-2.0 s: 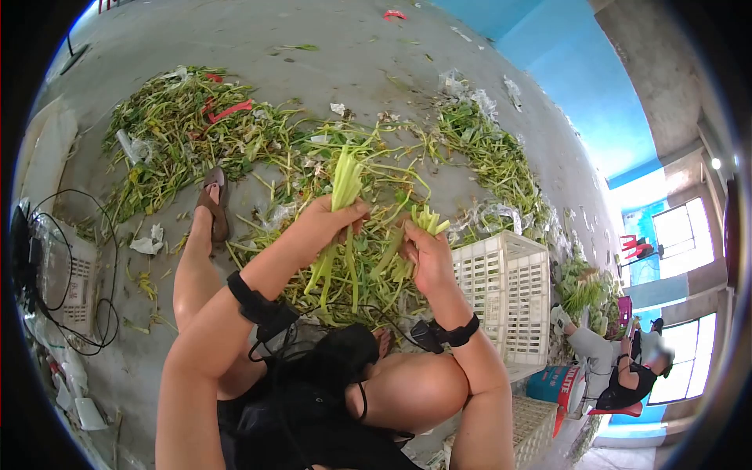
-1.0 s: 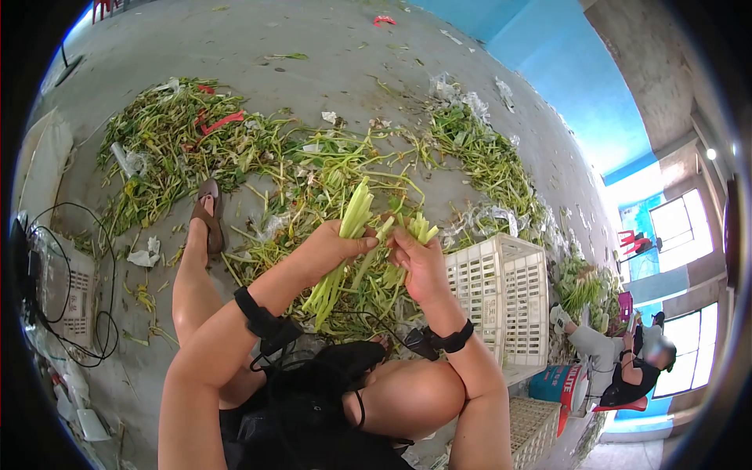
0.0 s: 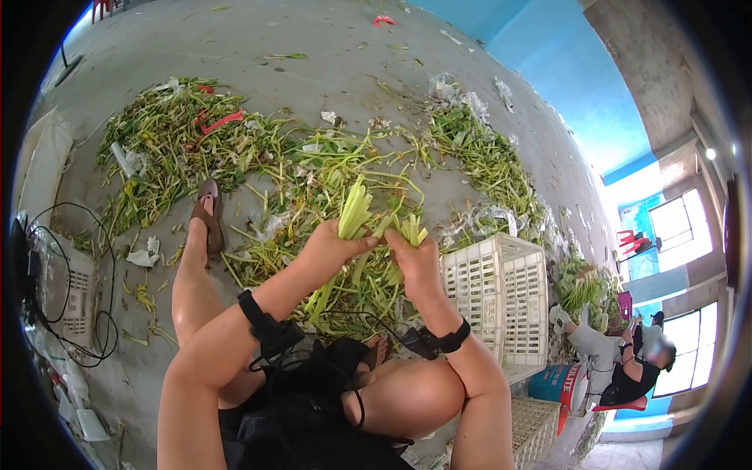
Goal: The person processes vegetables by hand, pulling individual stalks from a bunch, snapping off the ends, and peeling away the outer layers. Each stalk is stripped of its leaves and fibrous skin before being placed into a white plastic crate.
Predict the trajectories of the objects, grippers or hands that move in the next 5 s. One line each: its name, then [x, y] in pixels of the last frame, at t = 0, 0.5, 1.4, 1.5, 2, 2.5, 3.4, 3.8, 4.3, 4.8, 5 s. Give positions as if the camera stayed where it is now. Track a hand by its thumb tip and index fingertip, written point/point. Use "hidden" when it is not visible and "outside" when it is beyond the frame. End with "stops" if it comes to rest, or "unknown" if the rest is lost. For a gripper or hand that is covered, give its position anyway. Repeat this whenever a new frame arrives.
handful of short green stalk pieces: [411, 235] [408, 237] [412, 233] [409, 234] [408, 235] [404, 236] [403, 237] [402, 238] [407, 235] [394, 238] [394, 240]
left hand: [374, 243]/[370, 239] [372, 242]/[368, 235] [368, 236]/[363, 232] [368, 236]/[363, 233] [374, 242]/[370, 237] [375, 243]/[371, 237] [370, 239]/[366, 235] [370, 239]/[368, 238] [366, 228]/[361, 229] stops
right hand: [389, 234]/[387, 232] [384, 238]/[385, 234] [393, 235]/[390, 231] [388, 234]/[389, 227] [382, 235]/[384, 226] [383, 235]/[383, 231] [381, 240]/[383, 233] [380, 242]/[378, 237] [383, 234]/[383, 227] [373, 243]/[374, 233] [374, 244]/[375, 233]

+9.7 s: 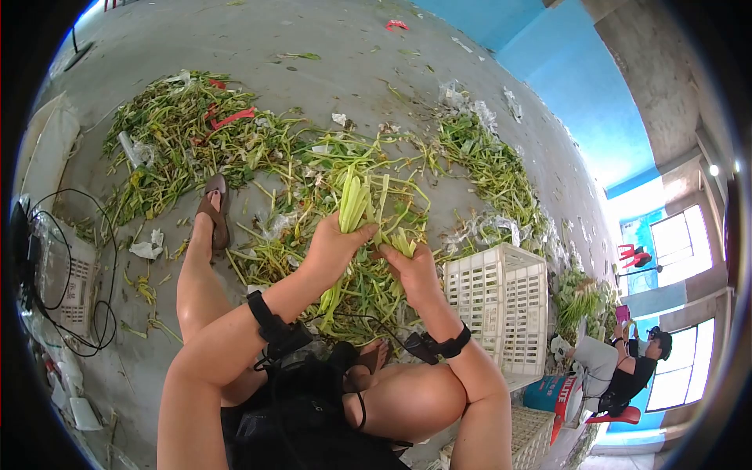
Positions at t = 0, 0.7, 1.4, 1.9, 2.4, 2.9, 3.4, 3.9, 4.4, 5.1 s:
bunch of long green stalks: [350, 219] [359, 227] [351, 220] [346, 219] [350, 217] [357, 223] [375, 236] [340, 209] [356, 220] [361, 228]
handful of short green stalk pieces: [403, 244] [420, 236] [407, 244] [405, 241] [395, 244] [412, 236] [429, 231] [423, 240] [405, 237] [431, 236]
left hand: [376, 225]/[370, 224] [385, 232]/[383, 226] [381, 232]/[376, 221] [379, 230]/[375, 222] [380, 229]/[378, 225] [388, 232]/[386, 225] [401, 251]/[403, 239] [373, 217]/[371, 211] [385, 229]/[384, 225] [384, 247]/[381, 232]
right hand: [385, 246]/[380, 247] [403, 237]/[399, 235] [390, 244]/[388, 237] [387, 240]/[385, 235] [385, 251]/[388, 238] [398, 239]/[393, 237] [415, 230]/[408, 231] [400, 240]/[398, 230] [394, 244]/[397, 239] [408, 236]/[409, 228]

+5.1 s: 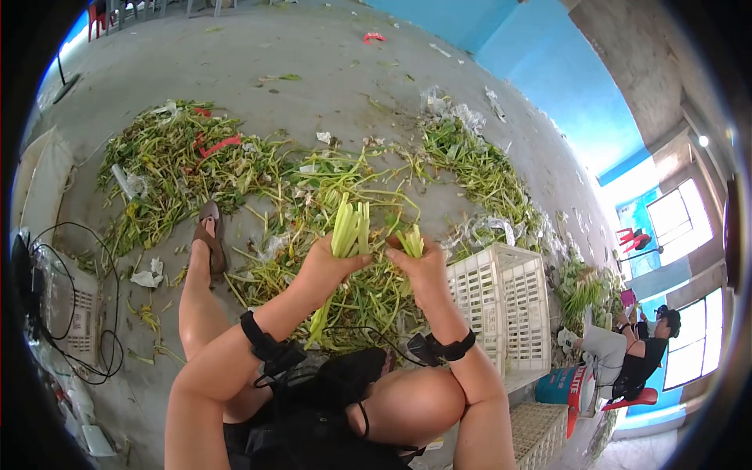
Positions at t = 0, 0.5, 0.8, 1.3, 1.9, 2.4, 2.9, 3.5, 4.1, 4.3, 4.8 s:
bunch of long green stalks: [344, 243] [344, 243] [338, 239] [348, 247] [350, 247] [340, 238] [328, 231] [350, 245] [348, 245] [344, 244] [353, 251]
handful of short green stalk pieces: [412, 244] [403, 247] [414, 246] [404, 248] [398, 249] [398, 248] [416, 246] [399, 247] [396, 245] [399, 247] [410, 245]
left hand: [367, 259]/[364, 245] [370, 258]/[363, 246] [362, 251]/[359, 246] [371, 261]/[367, 254] [370, 257]/[366, 253] [363, 246]/[362, 245] [351, 236]/[349, 235] [373, 260]/[368, 251] [372, 258]/[367, 254] [369, 255]/[368, 248] [373, 263]/[375, 260]
right hand: [390, 246]/[391, 239] [383, 248]/[384, 250] [394, 242]/[393, 242] [380, 248]/[384, 245] [378, 252]/[378, 248] [381, 251]/[378, 253] [402, 245]/[401, 249] [376, 250]/[376, 244] [377, 249]/[374, 246] [382, 247]/[375, 247] [396, 238]/[385, 236]

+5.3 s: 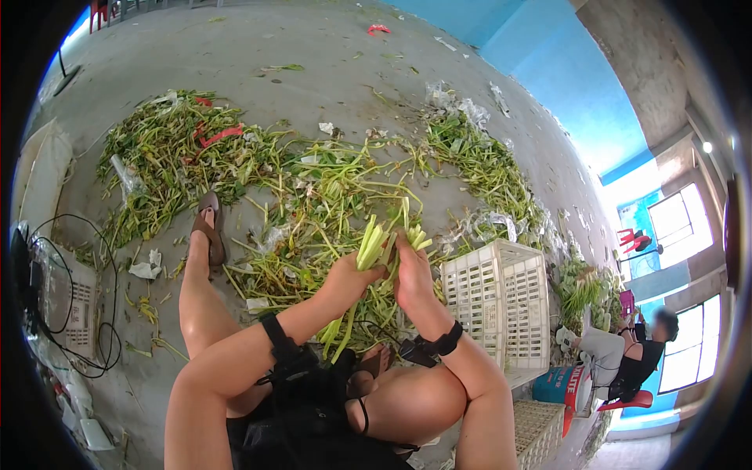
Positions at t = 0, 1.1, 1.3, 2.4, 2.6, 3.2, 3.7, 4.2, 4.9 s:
bunch of long green stalks: [367, 256] [341, 228] [341, 227] [363, 245] [362, 246] [348, 238] [332, 230] [302, 219] [286, 213]
handful of short green stalk pieces: [416, 241] [387, 249] [381, 251] [407, 241] [405, 243] [424, 241] [421, 243] [372, 255] [373, 246]
left hand: [383, 269]/[382, 268] [364, 235]/[370, 237] [363, 235]/[370, 235] [381, 263]/[382, 261] [380, 263]/[382, 258] [369, 245]/[369, 252] [356, 230]/[355, 237] [332, 214]/[326, 215] [320, 215]/[314, 215]
right hand: [402, 231]/[391, 236] [371, 250]/[362, 254] [365, 255]/[357, 260] [395, 236]/[387, 239] [389, 240]/[382, 240] [416, 231]/[406, 229] [411, 233]/[408, 232] [350, 259]/[350, 264] [357, 258]/[364, 263]

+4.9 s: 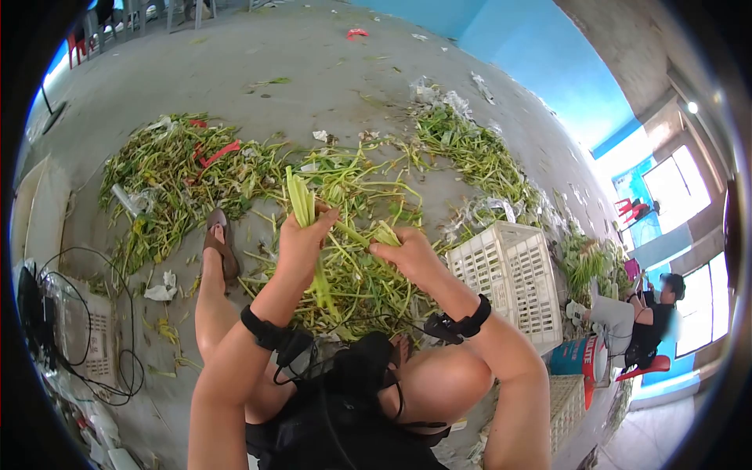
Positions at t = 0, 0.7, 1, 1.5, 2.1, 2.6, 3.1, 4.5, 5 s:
bunch of long green stalks: [304, 215] [366, 240] [348, 225] [360, 232] [370, 235] [373, 237] [366, 232] stops
handful of short green stalk pieces: [385, 236] [421, 242] [453, 243] [443, 237] [425, 231] [417, 237] [422, 230] [414, 233] [409, 236]
left hand: [336, 213]/[329, 214] [371, 257]/[371, 249] [365, 234]/[368, 235] [373, 243]/[379, 241] [391, 249]/[386, 241] [393, 250]/[390, 244] [388, 245]/[384, 243] stops
right hand: [373, 248]/[379, 253] [415, 251]/[413, 251] [444, 228]/[435, 231] [430, 228]/[422, 231] [409, 234]/[405, 234] [402, 243]/[402, 243] [404, 233]/[402, 232] [399, 238]/[397, 235] [395, 243]/[397, 243]

